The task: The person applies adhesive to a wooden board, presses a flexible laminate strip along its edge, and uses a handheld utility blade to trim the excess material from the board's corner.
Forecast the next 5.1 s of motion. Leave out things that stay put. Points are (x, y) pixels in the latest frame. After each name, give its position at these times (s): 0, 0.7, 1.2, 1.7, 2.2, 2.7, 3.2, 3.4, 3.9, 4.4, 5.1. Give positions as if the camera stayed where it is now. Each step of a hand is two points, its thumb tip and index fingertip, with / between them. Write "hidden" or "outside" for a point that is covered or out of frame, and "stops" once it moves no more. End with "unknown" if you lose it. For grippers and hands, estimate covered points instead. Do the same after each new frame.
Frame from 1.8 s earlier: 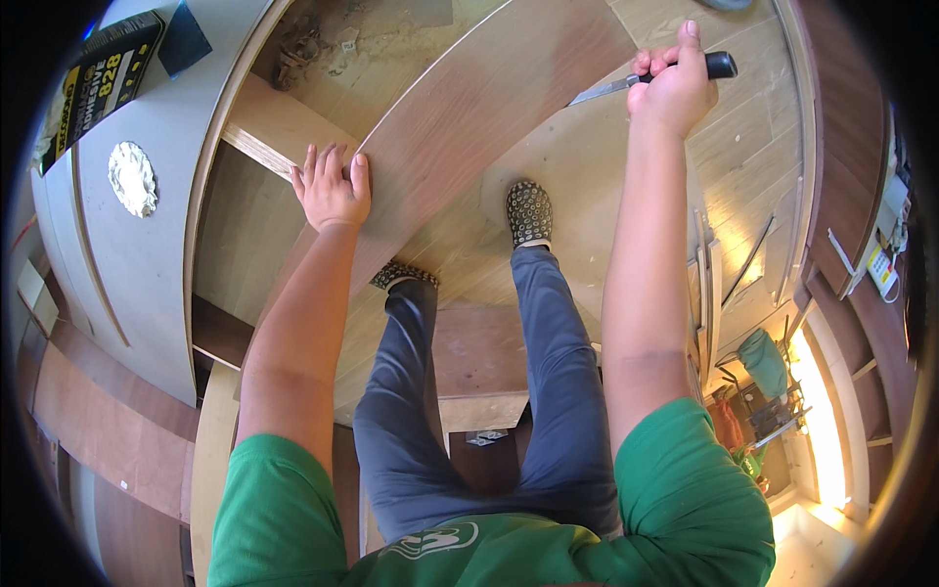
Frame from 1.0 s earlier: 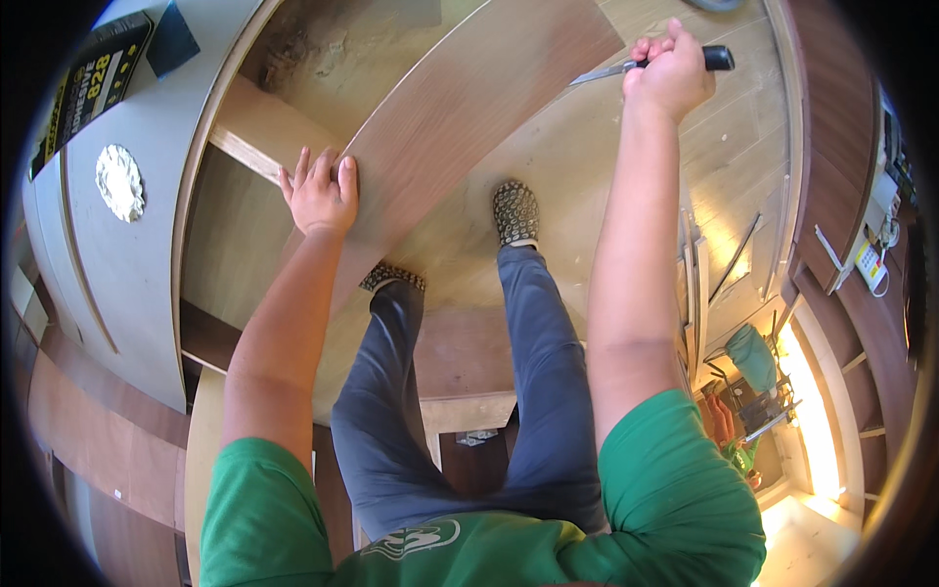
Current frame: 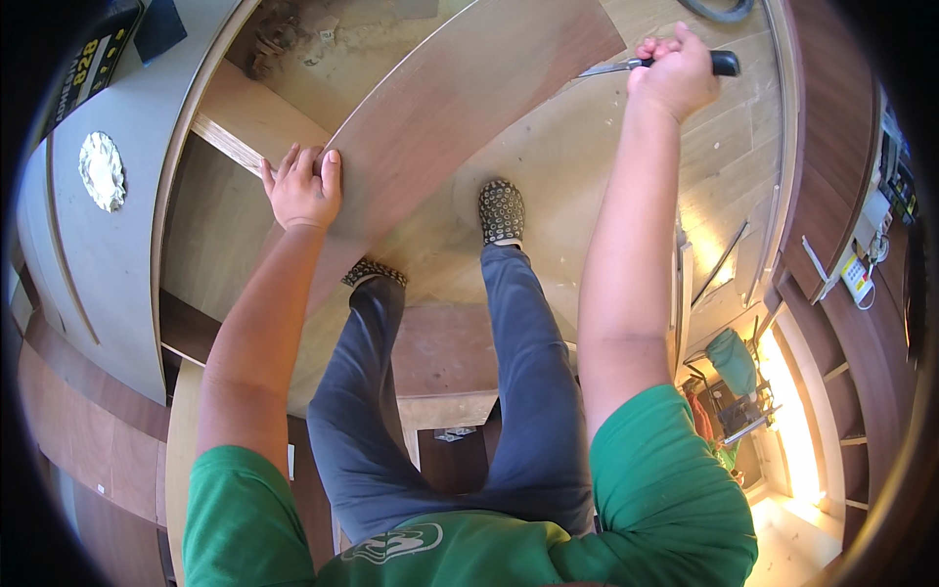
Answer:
metal file with black handle: (656, 63) (678, 61) (675, 46) (687, 37) (676, 49) (707, 159) (681, 108) (667, 96) (656, 72) (612, 100) (611, 118)
right hand: (682, 26)/(685, 49) (698, 29)/(705, 55) (690, 12)/(696, 34) (696, 2)/(700, 22) (687, 16)/(681, 29) (706, 165)/(658, 139) (615, 98)/(607, 97) (603, 83)/(594, 86) (608, 65)/(599, 66) (583, 75)/(575, 76) (572, 114)/(566, 118)

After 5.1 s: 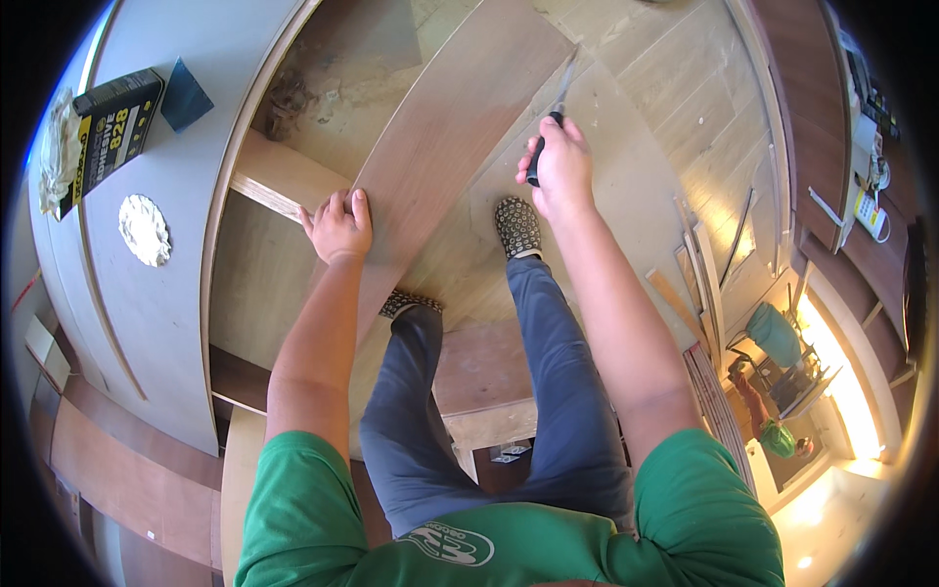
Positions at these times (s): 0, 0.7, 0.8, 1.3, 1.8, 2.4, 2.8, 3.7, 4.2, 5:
metal file with black handle: (556, 114) (456, 145) (467, 139) (487, 146) (487, 146) (487, 146) hidden hidden hidden hidden
brown laminated board: (418, 173) (389, 234) (384, 279) (384, 279) (384, 279) (384, 279) (384, 279) hidden hidden hidden
large plywood sheet: hidden hidden hidden (821, 407) (821, 407) (821, 407) (821, 407) (821, 407) (834, 394) (849, 404)
left hand: (357, 193)/(347, 194) (356, 189)/(327, 174) (350, 203)/(314, 185) (383, 418)/(361, 410) (386, 553)/(375, 544) (695, 551)/(705, 522) (800, 469)/(783, 462) (879, 323)/(875, 314) (854, 331)/(850, 318) (863, 334)/(857, 323)
right hand: (543, 122)/(541, 126) (456, 163)/(481, 136) (468, 166)/(495, 133) (651, 338)/(659, 328) (601, 443)/(602, 435) (588, 438)/(588, 431) (698, 395)/(689, 395) (785, 411)/(780, 396) (795, 393)/(789, 384) (802, 401)/(797, 390)

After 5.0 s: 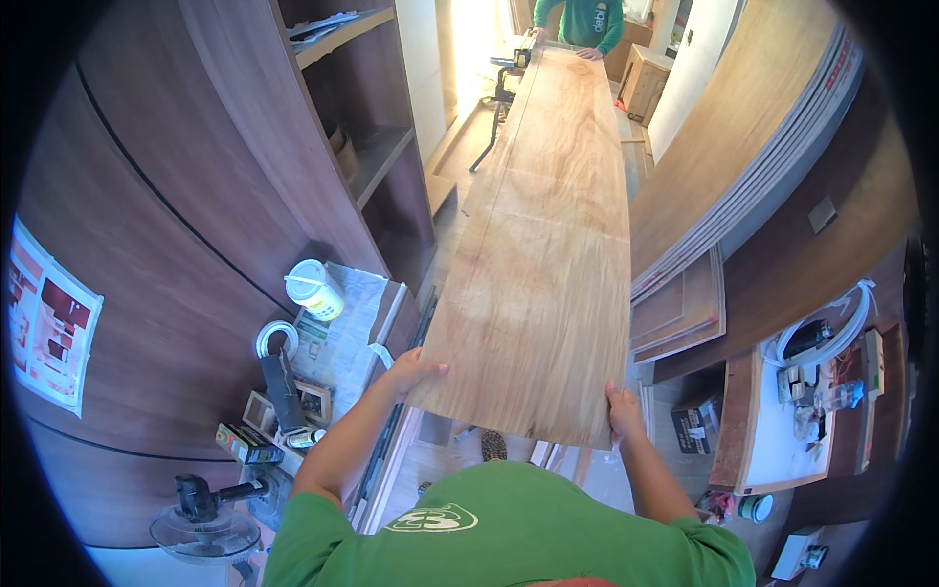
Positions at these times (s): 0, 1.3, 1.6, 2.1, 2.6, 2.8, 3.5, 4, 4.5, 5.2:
large plywood sheet: (546, 227) (530, 264) (528, 281) (563, 223) (571, 162) (577, 146) (634, 116) hidden hidden hidden
long narrow plywood strip: hidden hidden (474, 270) (453, 279) (442, 373) (441, 384) (448, 382) (463, 390) (507, 379) (586, 313)
left hand: (445, 369)/(445, 355) (433, 407)/(433, 392) (429, 431)/(428, 414) (386, 517)/(382, 503) (376, 580)/(358, 569) outside/(365, 586) outside/(360, 581) outside (388, 562)/(377, 559) (507, 440)/(489, 417)
right hand: (611, 382)/(602, 385) (607, 421)/(600, 426) (607, 430)/(601, 433) (635, 346)/(628, 353) (630, 233)/(636, 243) (633, 217)/(630, 227) (445, 379)/(435, 386) (436, 450)/(431, 453) (488, 405)/(485, 406) (577, 380)/(574, 382)

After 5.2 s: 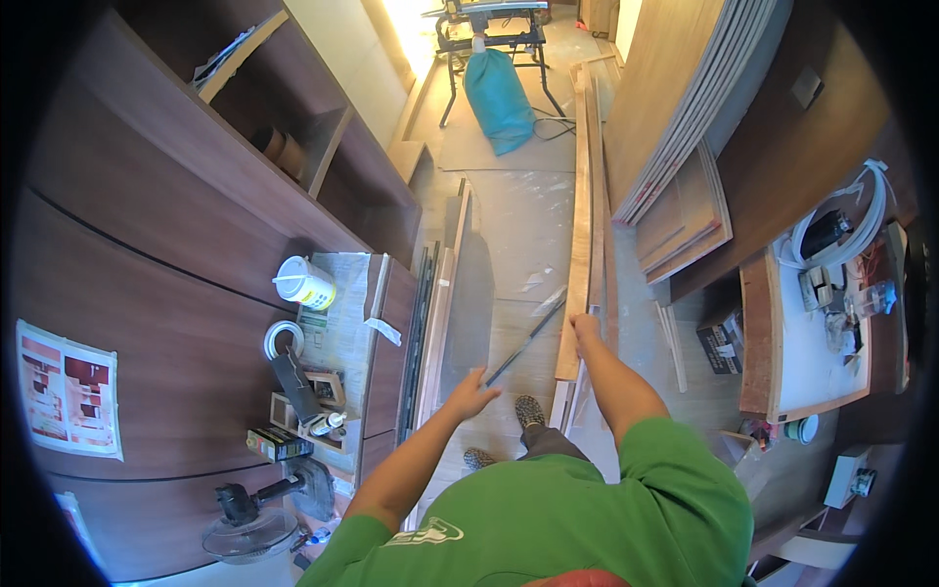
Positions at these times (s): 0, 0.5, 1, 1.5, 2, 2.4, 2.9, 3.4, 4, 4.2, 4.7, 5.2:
thin dark metal bar: (525, 339) (525, 339) (525, 339) (525, 339) (525, 339) (525, 339) (525, 339) (525, 339) (525, 339) (525, 339) (508, 343) (480, 348)
left hand: (500, 391)/(482, 370) (407, 539)/(397, 539) (420, 530)/(413, 529) (435, 472)/(428, 465) (424, 465)/(428, 456) (392, 482)/(392, 480) (381, 472)/(381, 469) (365, 443)/(365, 438) (433, 423)/(426, 425) (467, 410)/(461, 413) (485, 373)/(484, 371) (464, 400)/(461, 400)
right hand: (573, 315)/(571, 318) (580, 276)/(580, 277) (582, 369)/(588, 366) (597, 391)/(599, 394) (601, 385)/(604, 386) (590, 424)/(594, 425) (579, 449)/(584, 450) (570, 425)/(576, 423) (572, 401)/(578, 399) (561, 406)/(567, 395) (577, 404)/(578, 389) (560, 410)/(563, 397)

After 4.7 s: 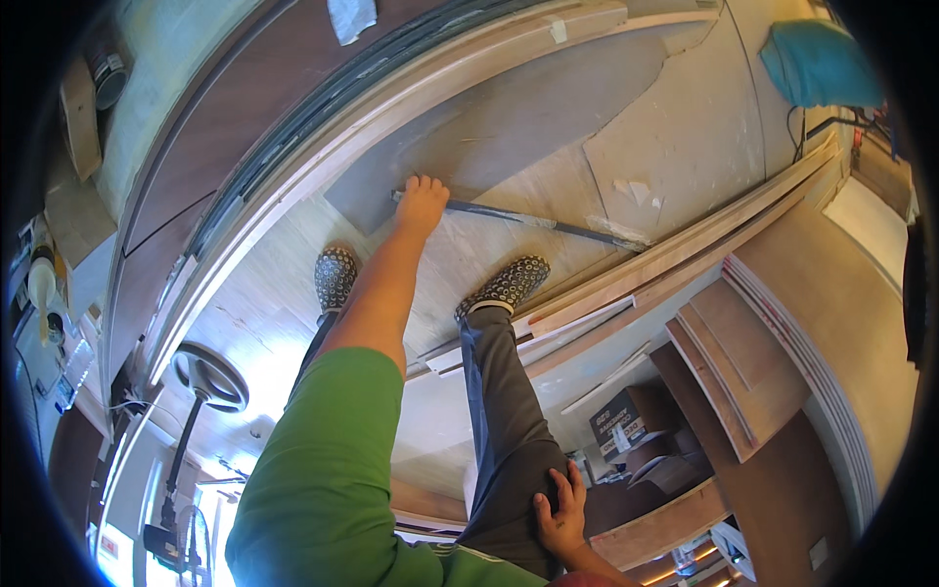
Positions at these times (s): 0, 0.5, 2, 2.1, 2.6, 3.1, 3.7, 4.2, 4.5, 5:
thin dark metal bar: (521, 219) (516, 255) hidden hidden hidden hidden hidden hidden hidden hidden
left hand: (437, 203)/(437, 196) (374, 295)/(370, 284) unknown
right hand: (538, 498)/(554, 473) (515, 491)/(531, 466) (859, 416)/(852, 392) (856, 421)/(850, 397) (807, 489)/(800, 461) (721, 562)/(707, 539) outside/(630, 584) outside outside/(651, 561) (841, 431)/(831, 410)

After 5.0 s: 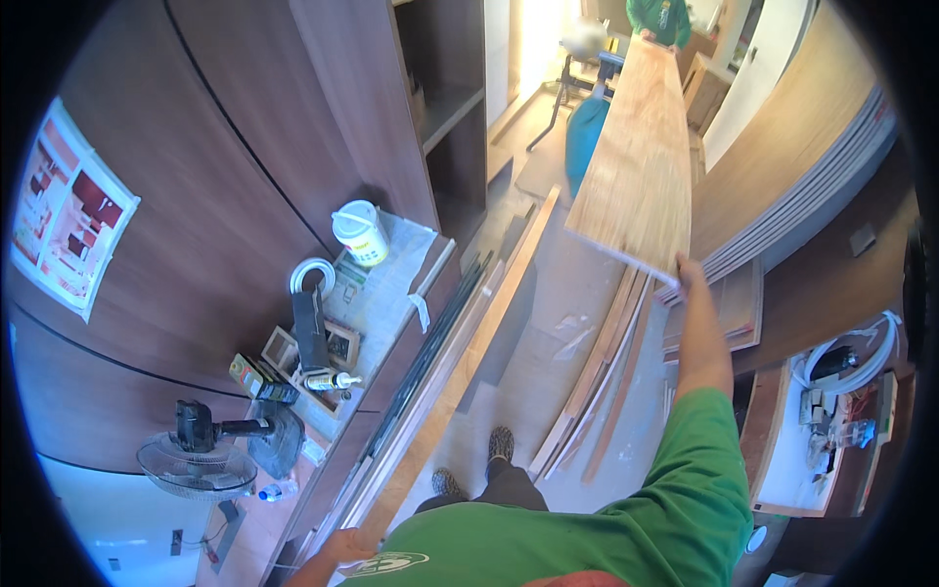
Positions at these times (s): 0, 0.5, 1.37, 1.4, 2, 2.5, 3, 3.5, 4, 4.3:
large plywood sheet: (641, 154) (624, 46) stops
long narrow plywood strip: (472, 360) (468, 358) (563, 337) (571, 327) (628, 325) (619, 303) stops
left hand: (376, 557)/(360, 542) (366, 564)/(350, 551) (420, 496)/(409, 482) (442, 483)/(430, 467) (497, 433)/(478, 414) (362, 495)/(351, 496) (387, 471)/(380, 471) (395, 449)/(386, 449) (414, 412)/(403, 417) (432, 340)/(421, 352)
right hand: (670, 252)/(663, 259) (520, 378)/(511, 396) (538, 352)/(532, 357) (552, 342)/(547, 348) (605, 381)/(604, 389) (602, 403)/(609, 402) (582, 440)/(584, 447) (604, 470)/(605, 474) (620, 426)/(620, 431) (618, 371)/(618, 384)

